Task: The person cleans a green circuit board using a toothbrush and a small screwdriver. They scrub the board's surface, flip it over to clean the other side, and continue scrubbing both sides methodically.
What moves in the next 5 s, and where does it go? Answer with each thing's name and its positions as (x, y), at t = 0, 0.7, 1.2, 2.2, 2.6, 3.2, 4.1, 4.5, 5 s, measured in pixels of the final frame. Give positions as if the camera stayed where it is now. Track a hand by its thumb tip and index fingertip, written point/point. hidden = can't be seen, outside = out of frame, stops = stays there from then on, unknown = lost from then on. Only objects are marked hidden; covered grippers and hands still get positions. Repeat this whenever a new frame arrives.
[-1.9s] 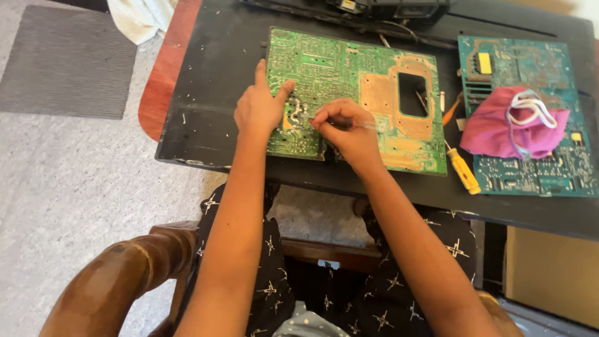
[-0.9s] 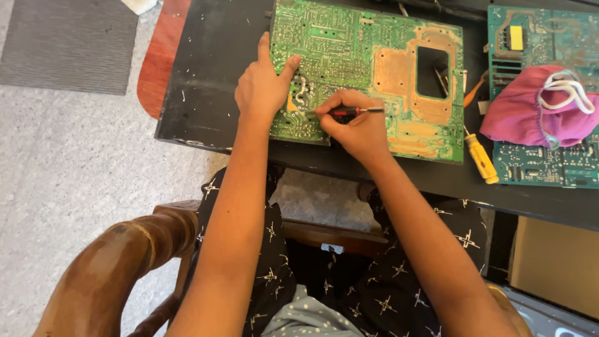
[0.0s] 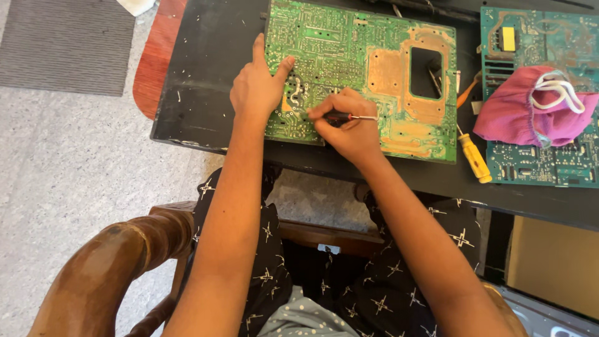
right hand: (318, 119)/(317, 115) (316, 122)/(313, 119) (313, 122)/(310, 121) (319, 113)/(317, 106) (307, 115)/(305, 110) (311, 117)/(312, 111) stops

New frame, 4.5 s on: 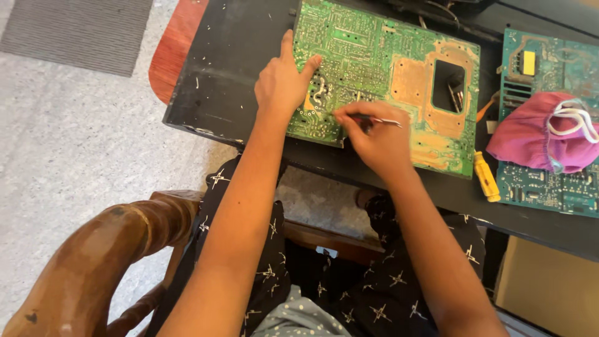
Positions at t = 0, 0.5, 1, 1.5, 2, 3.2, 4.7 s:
small black and red screwdriver: (367, 118) (359, 111) (356, 108) (363, 110) (343, 118) (336, 121) (337, 123)
right hand: (338, 116)/(336, 110) (336, 115)/(336, 108) (331, 108)/(329, 103) (364, 122)/(357, 82) (350, 130)/(329, 115) (349, 123)/(329, 116) (346, 126)/(333, 121)

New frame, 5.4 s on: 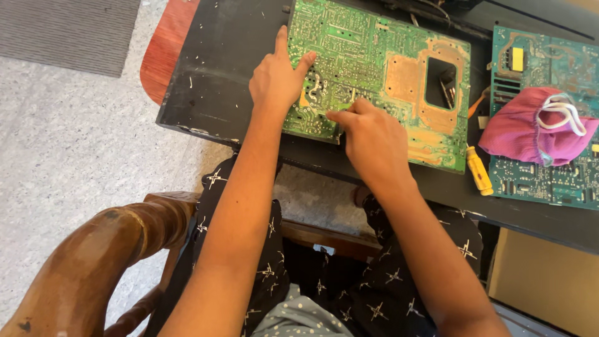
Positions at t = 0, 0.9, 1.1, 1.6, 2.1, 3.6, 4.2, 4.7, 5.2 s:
small black and red screwdriver: (337, 118) (336, 116) (341, 118) (326, 114) (333, 113) (332, 112) (337, 116) (328, 113) (331, 115)
right hand: (346, 124)/(328, 116) (346, 118)/(327, 113) (349, 120)/(331, 115) (337, 114)/(321, 110) (341, 115)/(327, 109) (345, 114)/(330, 112) (345, 118)/(334, 112) (337, 111)/(322, 112) (347, 112)/(326, 113)

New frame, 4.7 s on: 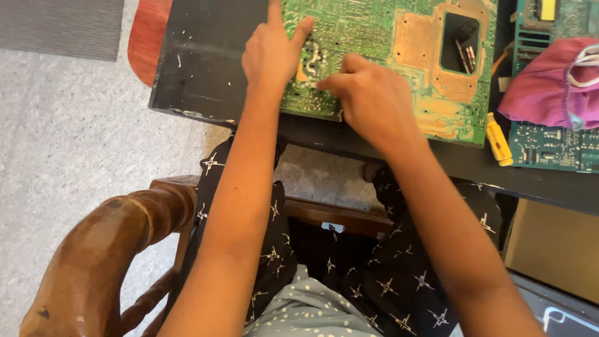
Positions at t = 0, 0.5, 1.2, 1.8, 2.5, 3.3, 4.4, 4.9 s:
small black and red screwdriver: (328, 88) (332, 90) (324, 88) (515, 85) hidden hidden hidden hidden
orange toothbrush: (499, 62) (499, 62) (499, 62) (499, 62) (531, 54) (322, 114) (390, 79) (496, 67)
right hand: (338, 85)/(321, 87) (349, 85)/(326, 87) (332, 89)/(316, 88) (500, 82)/(509, 76) (523, 73)/(539, 56) (347, 141)/(334, 121) (398, 108)/(390, 94) (500, 81)/(502, 71)

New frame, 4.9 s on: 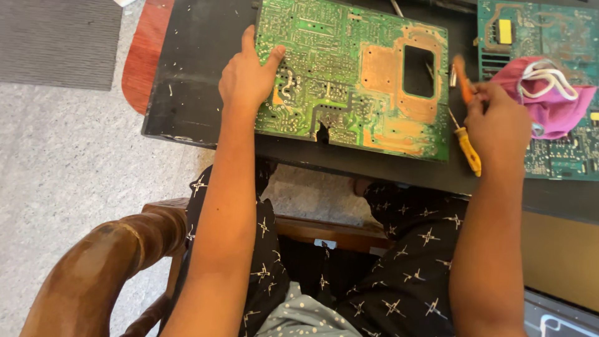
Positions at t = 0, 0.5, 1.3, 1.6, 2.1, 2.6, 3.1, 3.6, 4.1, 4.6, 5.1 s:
small black and red screwdriver: hidden (484, 75) (329, 90) (338, 85) (340, 98) (349, 89) (339, 109) (336, 111) (332, 112) (335, 112) (341, 109)
left hand: (282, 50)/(248, 26) (284, 50)/(250, 26) (284, 51)/(250, 27) (284, 50)/(250, 27) (285, 50)/(251, 27) (285, 51)/(251, 28) (285, 52)/(250, 28) (285, 50)/(251, 29) (284, 52)/(253, 35) (285, 53)/(258, 58) (284, 52)/(263, 55)
right hand: (473, 98)/(474, 89) (475, 87)/(478, 66) (311, 105)/(315, 96) (309, 103)/(318, 94) (310, 102)/(313, 92) (322, 94)/(321, 86) (315, 106)/(317, 104) (307, 109)/(312, 110) stops

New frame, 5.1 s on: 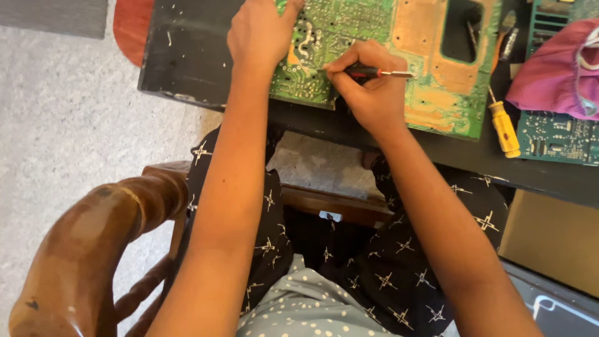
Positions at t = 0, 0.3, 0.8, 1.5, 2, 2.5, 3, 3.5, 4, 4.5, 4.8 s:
small black and red screwdriver: (365, 71) (365, 73) (361, 82) (357, 73) (345, 71) (337, 73) (338, 76) (351, 71) (343, 72) stops
left hand: outside/(275, 2) (300, 1)/(261, 5) (292, 10)/(272, 6) (306, 11)/outside outside outside outside outside outside outside outside
right hand: (326, 68)/(331, 69) (331, 69)/(338, 70) (342, 87)/(348, 83) (324, 73)/(329, 72) (312, 70)/(317, 68) (314, 75)/(315, 71) (313, 77)/(314, 72) (316, 68)/(318, 67) (312, 70)/(314, 69) (314, 69)/(318, 67) (309, 70)/(314, 67)

